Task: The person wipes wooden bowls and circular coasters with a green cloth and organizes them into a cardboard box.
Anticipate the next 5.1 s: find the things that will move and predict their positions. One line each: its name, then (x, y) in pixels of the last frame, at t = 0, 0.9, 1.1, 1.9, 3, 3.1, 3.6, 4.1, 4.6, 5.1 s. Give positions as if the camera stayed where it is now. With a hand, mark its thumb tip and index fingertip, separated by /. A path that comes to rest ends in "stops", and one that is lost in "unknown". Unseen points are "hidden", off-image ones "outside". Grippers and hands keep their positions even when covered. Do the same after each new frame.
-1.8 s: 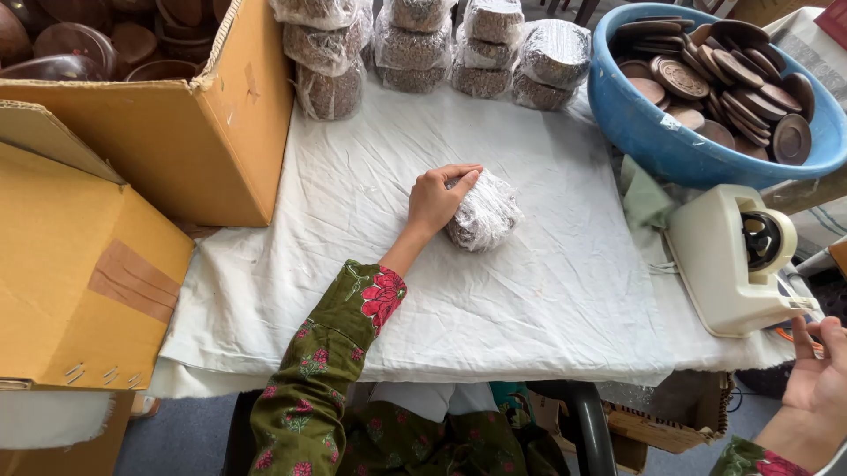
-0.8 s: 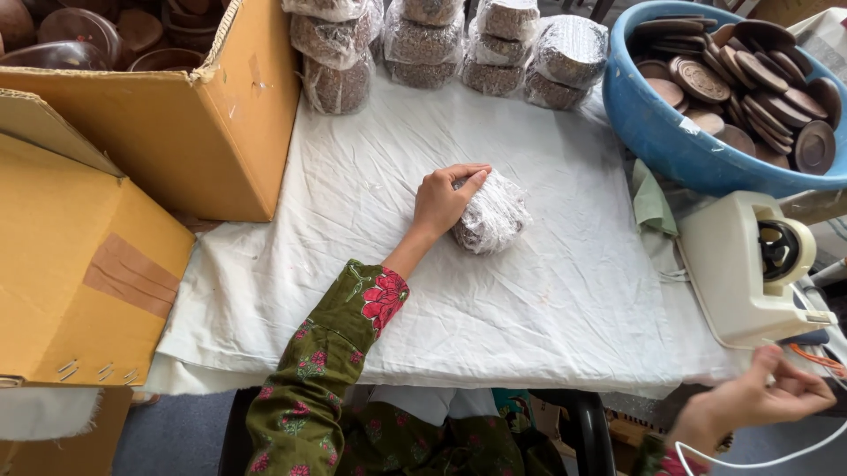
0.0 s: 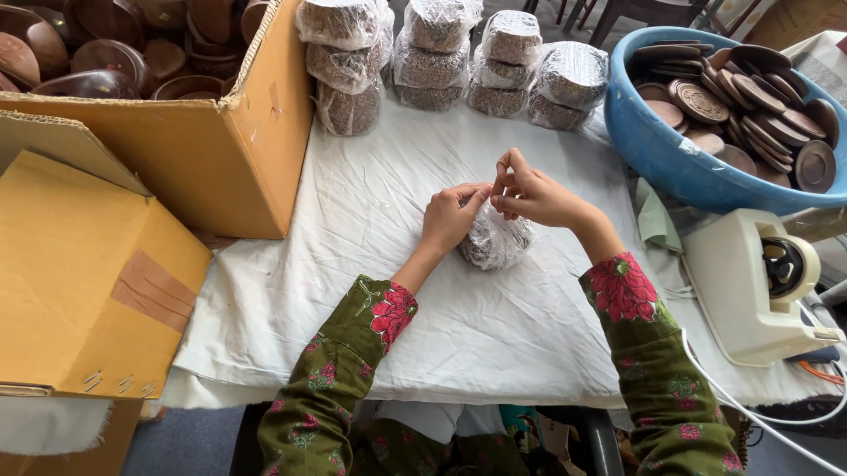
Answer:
bubble-wrapped wooden coaster set: (495, 234) (499, 236) (500, 234) (498, 234) (503, 214) (503, 213) (507, 209) (510, 212) (512, 208) (518, 206)
left hand: (488, 188)/(489, 186) (494, 202)/(498, 190) (494, 201)/(499, 189) (499, 212)/(500, 190) (492, 187)/(486, 182) (480, 180)/(477, 191) (492, 233)/(492, 188) (504, 235)/(507, 171) (501, 231)/(521, 207) (505, 231)/(521, 213)
right hand: (494, 200)/(502, 180) (498, 201)/(506, 177) (500, 203)/(507, 173) (510, 196)/(512, 186) (521, 226)/(549, 167) (524, 218)/(549, 160) (531, 209)/(520, 194) (532, 221)/(520, 210) (532, 218)/(540, 211) (595, 228)/(609, 208)

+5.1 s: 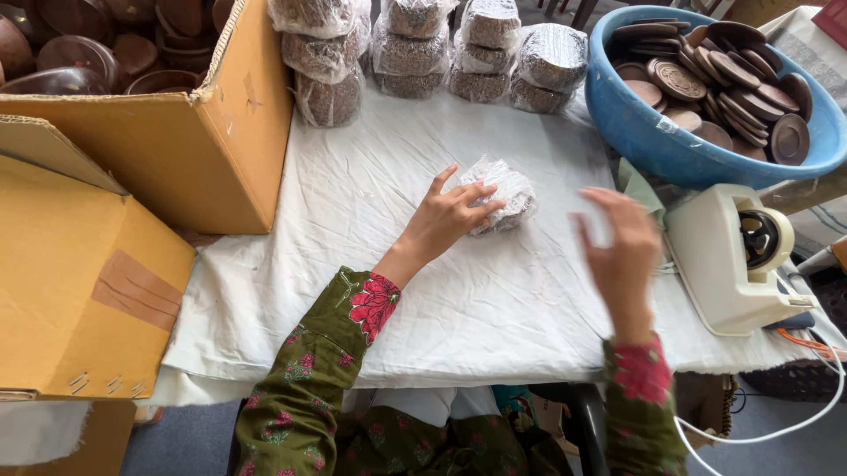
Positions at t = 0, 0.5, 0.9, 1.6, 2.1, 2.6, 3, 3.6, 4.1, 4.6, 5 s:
right hand: (574, 215)/(586, 194) (783, 286)/(789, 293) (812, 272)/(804, 286) (832, 335)/(845, 341) (766, 341)/(793, 356) (574, 243)/(586, 235) (517, 185)/(531, 181) (503, 195)/(522, 190) (503, 194)/(527, 186) (512, 197)/(538, 189) (521, 190)/(535, 186)

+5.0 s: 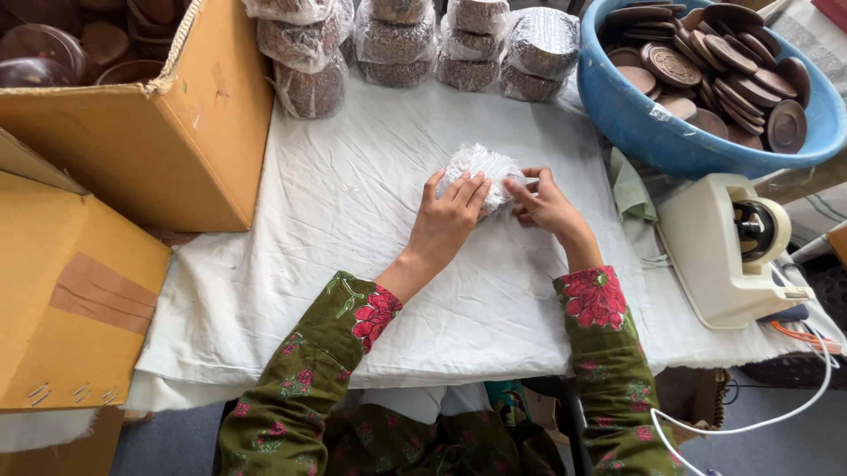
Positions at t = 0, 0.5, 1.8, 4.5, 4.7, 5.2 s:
bubble-wrapped wooden coaster set: (483, 180) (482, 183) (463, 209) (457, 197) stops
left hand: (481, 210)/(485, 178) (452, 170)/(435, 149) (440, 191)/(429, 169) outside (424, 298)/(449, 283) (428, 179)/(416, 179)
right hand: (508, 180)/(523, 176) (522, 163)/(503, 176) (493, 196)/(489, 180) (509, 171)/(510, 164) (502, 177)/(500, 198) (493, 182)/(491, 206)

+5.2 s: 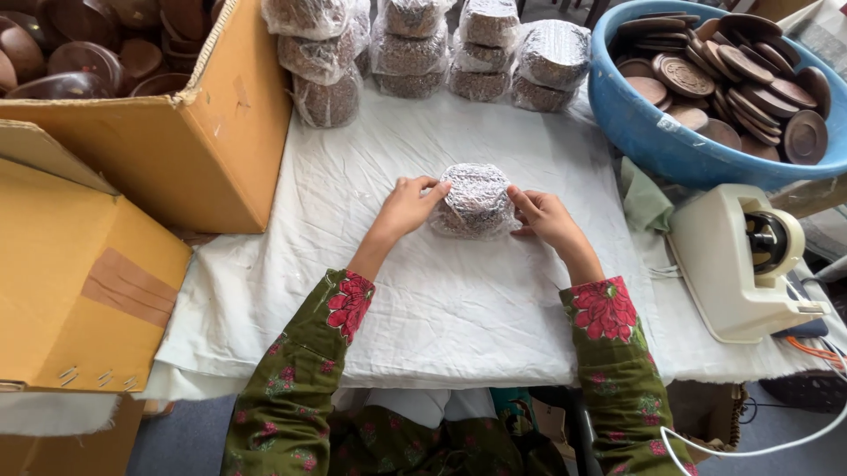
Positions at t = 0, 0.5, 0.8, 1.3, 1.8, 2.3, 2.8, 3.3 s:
bubble-wrapped wooden coaster set: (474, 201) (488, 191) (488, 199) (489, 184) (549, 68) (562, 35) stops
left hand: (446, 186)/(435, 186) (460, 211)/(446, 162) (458, 210)/(458, 175) (443, 171)/(449, 167) (480, 217)/(475, 188) (491, 241)/(495, 212) (492, 236)/(496, 195) (491, 238)/(497, 199)
right hand: (510, 189)/(508, 213) (509, 211)/(511, 172) (510, 211)/(503, 181) (527, 190)/(513, 193) (578, 76)/(560, 94) (576, 27)/(573, 39) (570, 21)/(573, 45) (577, 32)/(595, 45)

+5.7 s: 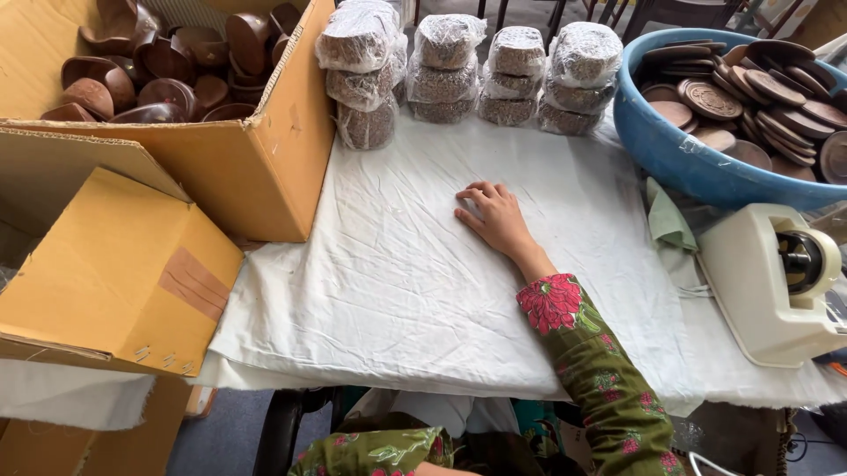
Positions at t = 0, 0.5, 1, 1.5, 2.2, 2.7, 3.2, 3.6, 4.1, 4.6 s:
wooden bowl-shaped coaster holder: (146, 114) (146, 114) hidden hidden (182, 170) (219, 115) (209, 46) (230, 2) (522, 192) (518, 230)
right hand: (456, 212)/(459, 197) (455, 214)/(456, 200) (457, 215)/(459, 200) (458, 215)/(459, 199) (455, 219)/(456, 203) (455, 222)/(456, 205) (455, 222)/(456, 206) (455, 223)/(456, 207) (577, 157)/(534, 158) (605, 185)/(608, 172)

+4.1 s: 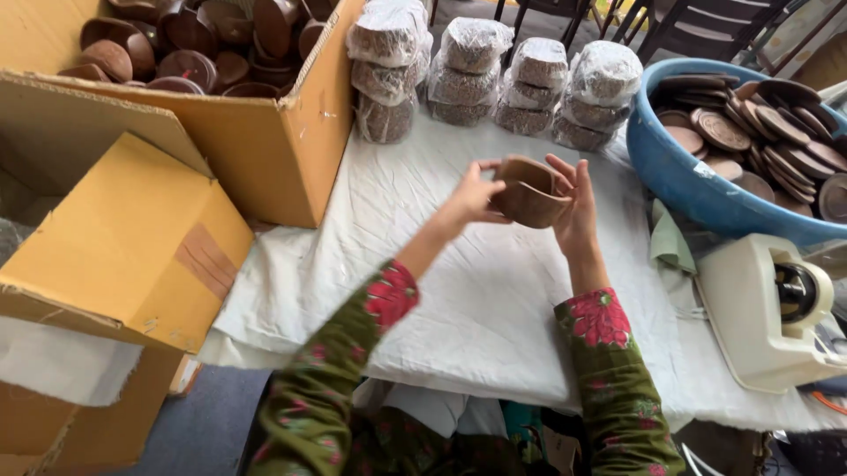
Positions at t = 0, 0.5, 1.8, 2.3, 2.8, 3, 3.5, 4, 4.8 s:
wooden bowl-shaped coaster holder: (531, 193) (523, 229) (510, 213) (499, 213) (509, 217) (512, 210) (515, 186) (526, 209) (475, 205)
green cloth: (670, 242) (670, 242) (527, 182) (513, 197) (530, 201) (542, 202) (537, 209) (570, 205) (507, 211)
left hand: (503, 183)/(497, 162) (482, 177)/(477, 181) (511, 197)/(521, 221) (496, 187)/(511, 195) (500, 191)/(515, 201) (493, 178)/(507, 187) (498, 184)/(493, 168) (526, 216)/(496, 166) (519, 222)/(511, 166)
right hand: (584, 166)/(543, 163) (606, 194)/(610, 183) (536, 184)/(528, 166) (519, 203)/(522, 176) (544, 192)/(530, 184) (557, 190)/(536, 203) (560, 192)/(533, 197) (589, 186)/(560, 197) (516, 205)/(508, 183)

